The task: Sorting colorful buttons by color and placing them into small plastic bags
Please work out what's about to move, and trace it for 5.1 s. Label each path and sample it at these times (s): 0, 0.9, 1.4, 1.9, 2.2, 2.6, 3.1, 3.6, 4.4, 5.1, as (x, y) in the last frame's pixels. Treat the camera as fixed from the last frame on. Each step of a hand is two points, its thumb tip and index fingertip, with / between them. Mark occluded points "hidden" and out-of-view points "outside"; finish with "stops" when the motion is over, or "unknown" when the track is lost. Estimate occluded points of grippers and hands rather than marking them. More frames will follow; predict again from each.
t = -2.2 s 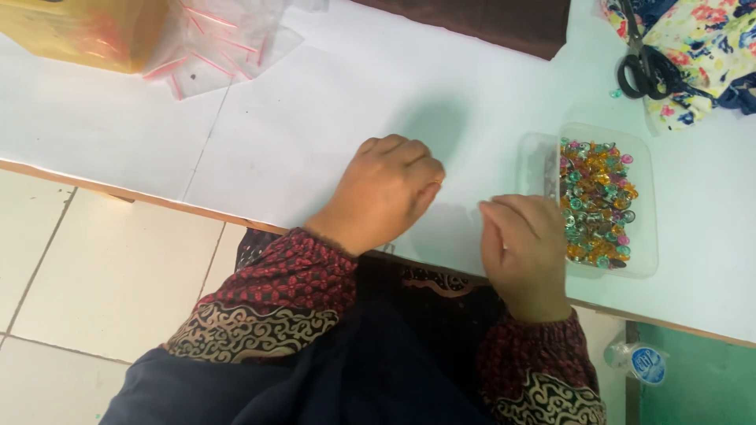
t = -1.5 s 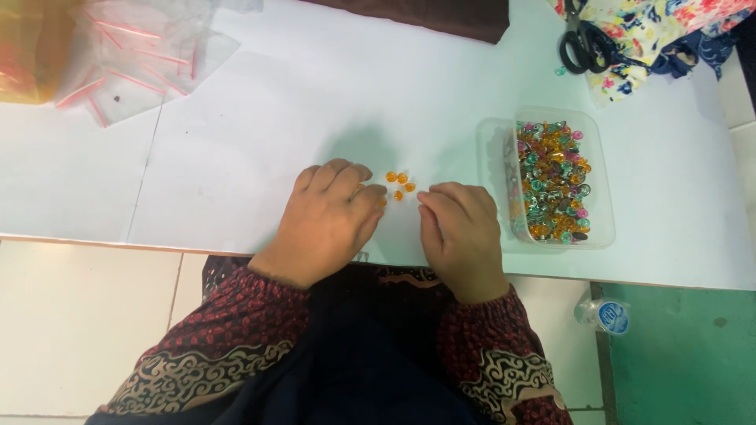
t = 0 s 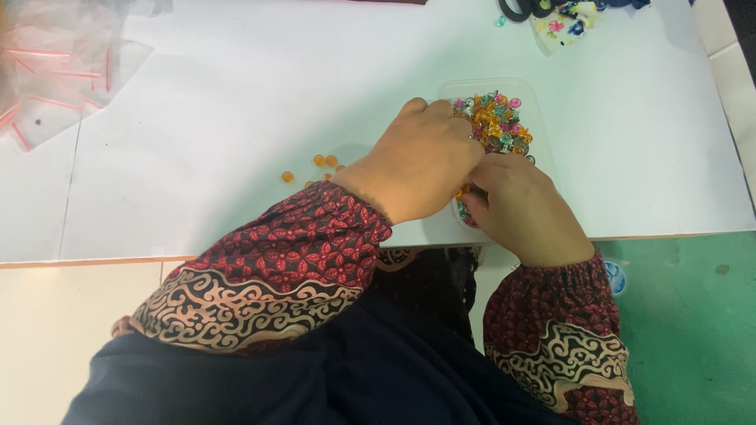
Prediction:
orange button: hidden hidden (406, 193) (327, 171) (316, 175) (303, 178) stops
left hand: (453, 172)/(452, 170) (481, 159)/(482, 181) (280, 170)/(279, 161) (264, 172)/(275, 170) (257, 172)/(276, 165) (255, 170)/(270, 160) (387, 192)/(398, 198) (467, 129)/(479, 130) (369, 224)/(370, 221) (267, 208)/(270, 199)
right hand: (466, 193)/(467, 184) (501, 160)/(502, 162) (393, 194)/(398, 191) (323, 174)/(319, 172) (299, 168)/(291, 161) (361, 171)/(354, 160) (502, 130)/(493, 115) (500, 132)/(500, 136) (379, 221)/(376, 221) (301, 200)/(312, 192)

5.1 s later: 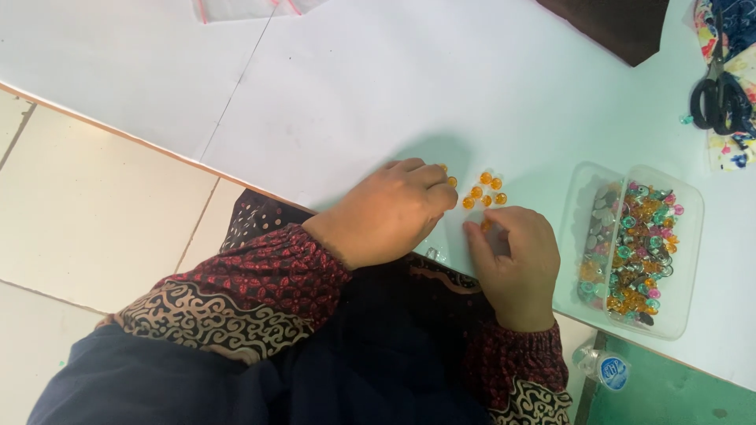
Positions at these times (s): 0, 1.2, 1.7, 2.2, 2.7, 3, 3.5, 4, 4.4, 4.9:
bunch of orange buttons: (490, 190) (490, 190) (490, 190) (490, 190) (490, 190) (490, 190) (480, 196) (469, 203) (469, 200) (461, 198)
left hand: (437, 209)/(446, 203) (462, 254)/(478, 180) (461, 247)/(473, 197) (461, 247)/(480, 194) (434, 210)/(428, 176) (435, 222)/(445, 169) (463, 234)/(474, 165) (430, 218)/(466, 163) (442, 219)/(463, 181) (377, 254)/(386, 195)
right hand: (470, 216)/(489, 215) (524, 221)/(512, 201) (516, 222)/(502, 200) (507, 223)/(496, 196) (524, 233)/(503, 235) (520, 233)/(500, 232) (479, 221)/(511, 165) (477, 244)/(516, 178) (477, 229)/(509, 174) (478, 232)/(484, 208)

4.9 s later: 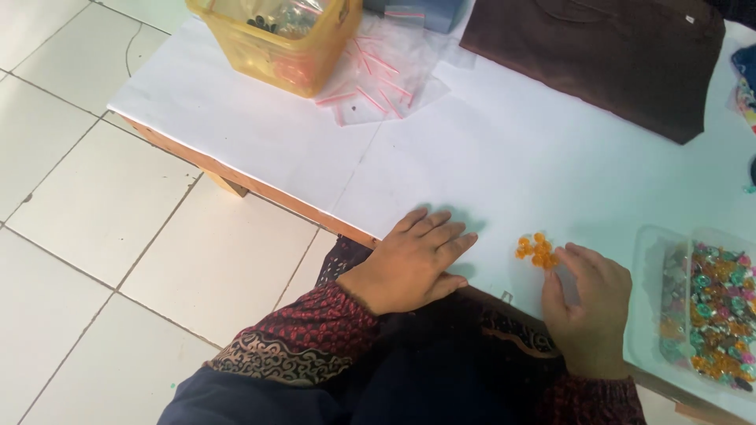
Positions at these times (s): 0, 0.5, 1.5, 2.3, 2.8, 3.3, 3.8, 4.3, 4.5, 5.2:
small clear zip bag: hidden hidden (400, 185) (504, 311) (515, 333) (511, 335) (511, 328) (512, 335) (505, 335) (515, 233)
left hand: (464, 285)/(472, 237) (364, 170)/(360, 136) (334, 155)/(336, 146) (507, 318)/(505, 317) (500, 324)/(499, 323) (501, 329)/(505, 331) (502, 312)/(513, 301) (511, 341)/(531, 316) (510, 347)/(521, 316) (531, 261)/(529, 203)
right hand: (554, 273)/(558, 252) (399, 199)/(392, 187) (434, 196)/(418, 182) (503, 323)/(512, 326) (520, 352)/(538, 337) (504, 343)/(507, 327) (516, 339)/(516, 339) (497, 339)/(500, 329) (501, 344)/(499, 323) (592, 244)/(590, 236)

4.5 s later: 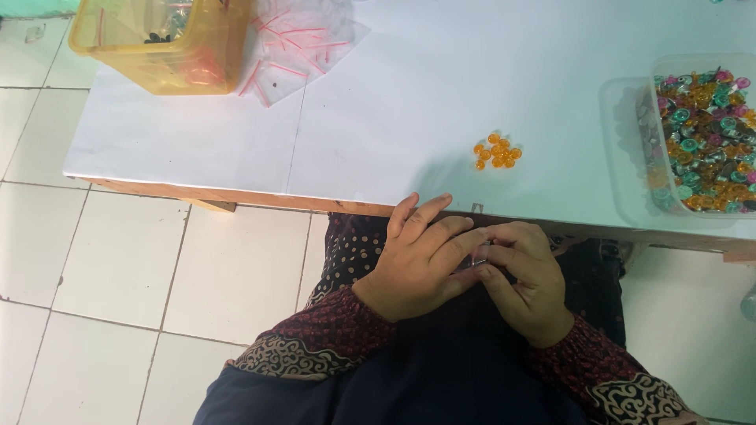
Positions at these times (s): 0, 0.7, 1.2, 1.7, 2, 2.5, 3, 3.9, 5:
small clear zip bag: (478, 255) (453, 155) (456, 168) (462, 172) (466, 175) (472, 181) (466, 188) (445, 209) (468, 236)
left hand: (489, 264)/(486, 232) (477, 175)/(456, 120) (477, 194)/(463, 139) (479, 196)/(467, 142) (482, 202)/(471, 146) (483, 206)/(476, 151) (484, 211)/(476, 155) (475, 240)/(464, 181) (479, 272)/(479, 208)
right hand: (477, 264)/(471, 247) (541, 136)/(537, 128) (488, 160)/(484, 147) (510, 157)/(506, 143) (507, 180)/(511, 160) (514, 170)/(516, 168) (497, 175)/(502, 171) (498, 156)/(494, 155) (530, 180)/(523, 172)

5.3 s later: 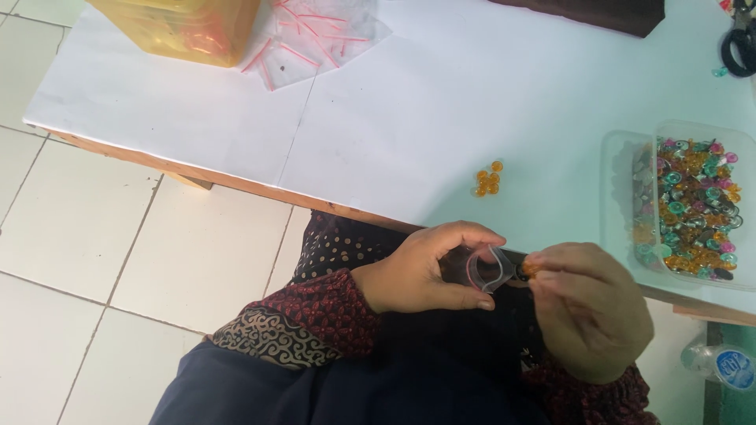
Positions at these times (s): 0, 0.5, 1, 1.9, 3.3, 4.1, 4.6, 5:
small clear zip bag: (484, 268) (461, 240) (469, 250) (472, 263) (478, 295) (472, 285) (476, 275) (469, 262)
left hand: (487, 306)/(502, 242) (478, 277)/(482, 217) (478, 291)/(488, 234) (476, 297)/(491, 244) (480, 332)/(501, 275) (481, 327)/(494, 267) (487, 316)/(498, 257) (484, 299)/(488, 247)
right hand: (539, 286)/(541, 282) (537, 216)/(533, 209) (505, 180)/(487, 167) (547, 200)/(545, 194) (516, 303)/(518, 283) (485, 196)/(481, 191) (488, 197)/(488, 199) (518, 253)/(522, 246)

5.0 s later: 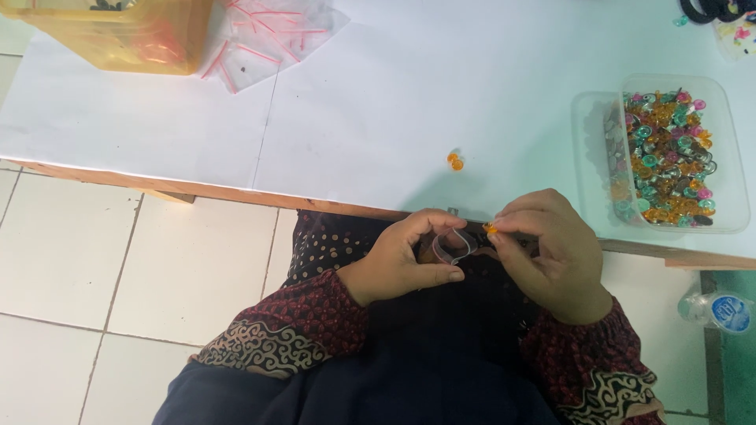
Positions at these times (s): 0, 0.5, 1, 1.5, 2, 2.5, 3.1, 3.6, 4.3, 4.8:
small clear zip bag: (449, 246) (439, 242) (440, 247) (469, 287) (470, 303) (523, 356) (487, 303) (480, 286) (474, 276) (474, 280)
bunch of orange buttons: hidden hidden (435, 245) (445, 287) (447, 300) (495, 346) (464, 299) (459, 284) (456, 274) (468, 281)
left hand: (467, 280)/(466, 228) (461, 275)/(458, 220) (462, 284)/(454, 220) (486, 319)/(493, 256) (483, 337)/(492, 281) (536, 394)/(556, 333) (498, 338)/(515, 281) (485, 325)/(508, 265) (483, 306)/(500, 257) (481, 316)/(497, 263)
right hand: (493, 231)/(495, 224) (526, 190)/(524, 184) (521, 191)/(522, 187) (519, 192)/(518, 190) (518, 191)/(517, 189) (516, 193)/(517, 189) (541, 211)/(545, 205) (522, 269)/(522, 261) (457, 167)/(447, 174) (485, 169)/(473, 166)

